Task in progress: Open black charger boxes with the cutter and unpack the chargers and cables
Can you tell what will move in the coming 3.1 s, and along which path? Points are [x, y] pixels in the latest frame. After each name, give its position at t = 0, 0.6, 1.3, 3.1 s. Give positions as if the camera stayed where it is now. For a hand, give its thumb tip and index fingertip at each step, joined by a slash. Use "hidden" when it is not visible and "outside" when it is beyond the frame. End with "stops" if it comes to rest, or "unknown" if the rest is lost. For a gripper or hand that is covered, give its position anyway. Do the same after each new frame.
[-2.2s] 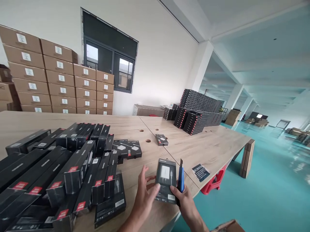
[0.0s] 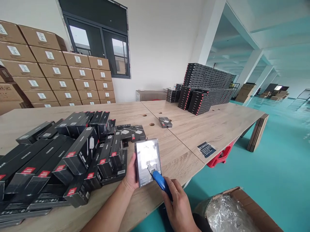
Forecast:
black charger box: [148, 162] [150, 168] [159, 194] [145, 157]
blue utility knife: [160, 182] [174, 165] [163, 161] [182, 157]
clear plastic wrap: hidden hidden [164, 183] [143, 190]
left hand: [137, 151]/[155, 150] [144, 152]/[161, 160] [160, 161]/[173, 174] [136, 148]/[151, 150]
right hand: [164, 189]/[162, 177] [177, 172]/[175, 162] [168, 167]/[166, 157] [146, 191]/[146, 197]

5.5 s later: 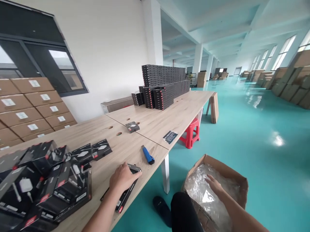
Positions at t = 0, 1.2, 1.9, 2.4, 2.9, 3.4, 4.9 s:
black charger box: [124, 187] [123, 208] [108, 199] [88, 226] [89, 228] [90, 230] outside
white charger in clear tray: hidden hidden hidden [100, 195] [79, 205] stops
coiled white cable: hidden hidden hidden [100, 209] [101, 210] [100, 209] [105, 213]
left hand: [140, 171]/[128, 162] [123, 215]/[130, 185] [110, 202]/[104, 184] outside/[89, 203] outside/[95, 207] outside/[96, 213] outside/[96, 219]

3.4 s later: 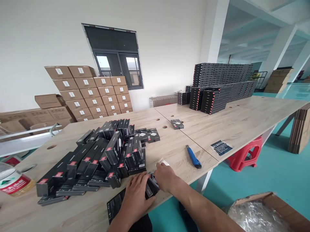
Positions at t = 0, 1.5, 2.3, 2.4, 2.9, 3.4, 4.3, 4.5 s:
coiled white cable: [153, 177] [157, 181] [154, 179] [155, 178] [164, 167] [170, 163] [159, 166] [161, 168]
left hand: [150, 195]/[151, 177] [150, 198]/[152, 182] [153, 197]/[153, 181] [153, 198]/[153, 181] [153, 199]/[153, 183] [164, 192]/[159, 174] [153, 157]/[165, 161] [158, 160]/[164, 161]
right hand: [159, 183]/[156, 178] [160, 187]/[161, 181] [158, 179]/[155, 175] [158, 179]/[155, 174] [162, 164]/[162, 162] [167, 158]/[166, 156] [161, 162]/[155, 157] [166, 165]/[163, 153]

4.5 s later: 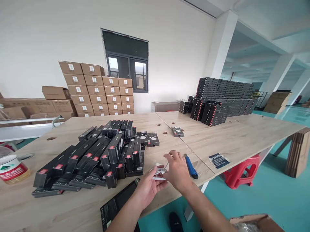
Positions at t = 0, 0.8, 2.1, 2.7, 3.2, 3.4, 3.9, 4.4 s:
coiled white cable: [160, 173] [174, 174] [178, 172] [174, 175] [173, 175] [174, 173] [173, 174] [171, 175]
left hand: [158, 164]/[164, 166] [158, 166]/[168, 168] [164, 171]/[162, 184] [167, 173]/[164, 172] [166, 173]/[164, 169] [168, 173]/[165, 169] [168, 176]/[164, 171] [167, 180]/[164, 171]
right hand: [165, 170]/[163, 157] [177, 164]/[175, 169] [169, 175]/[171, 178] [169, 179]/[170, 166] [169, 178]/[166, 179] [169, 175]/[169, 178] [174, 171]/[168, 172] [169, 177]/[166, 168]

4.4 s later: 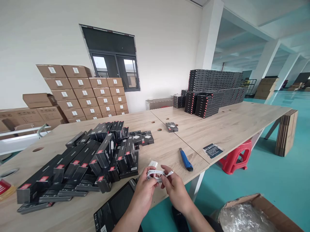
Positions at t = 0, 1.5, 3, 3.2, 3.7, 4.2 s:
black charger box: hidden [135, 201] [147, 172] [148, 176] [148, 171] [149, 171]
white charger in clear tray: [153, 165] [150, 173] [154, 155] [145, 153] hidden hidden
coiled white cable: [156, 175] [166, 155] stops
left hand: [159, 179]/[156, 169] [128, 217]/[135, 181] [151, 179]/[141, 154] [156, 172]/[133, 155] [141, 157]/[138, 146] [143, 165]/[143, 162]
right hand: [161, 175]/[159, 166] [155, 189]/[151, 162] [159, 162]/[157, 156] [157, 152]/[154, 150] [155, 152]/[150, 151] [157, 164]/[156, 164]

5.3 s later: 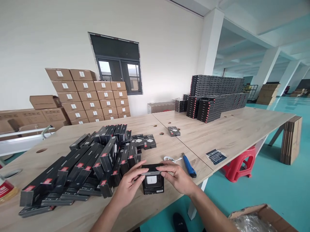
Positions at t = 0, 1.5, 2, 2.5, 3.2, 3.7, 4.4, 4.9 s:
black charger box: [153, 180] [200, 148] stops
blue utility knife: [189, 166] [189, 166] [189, 166] [189, 166] [171, 152] [182, 182] [179, 183] [179, 169]
black charger box: [174, 131] [174, 131] [170, 136] [164, 142] [150, 154] [164, 162] [164, 162] [168, 168]
left hand: [143, 174]/[149, 169] [166, 164]/[169, 162] [166, 161]/[159, 150] unknown
right hand: [160, 171]/[155, 168] [171, 138]/[177, 132] [175, 132]/[175, 136] [175, 146]/[177, 150] [165, 151]/[165, 153] [181, 186]/[177, 175] [181, 186]/[175, 174] [182, 173]/[178, 161]

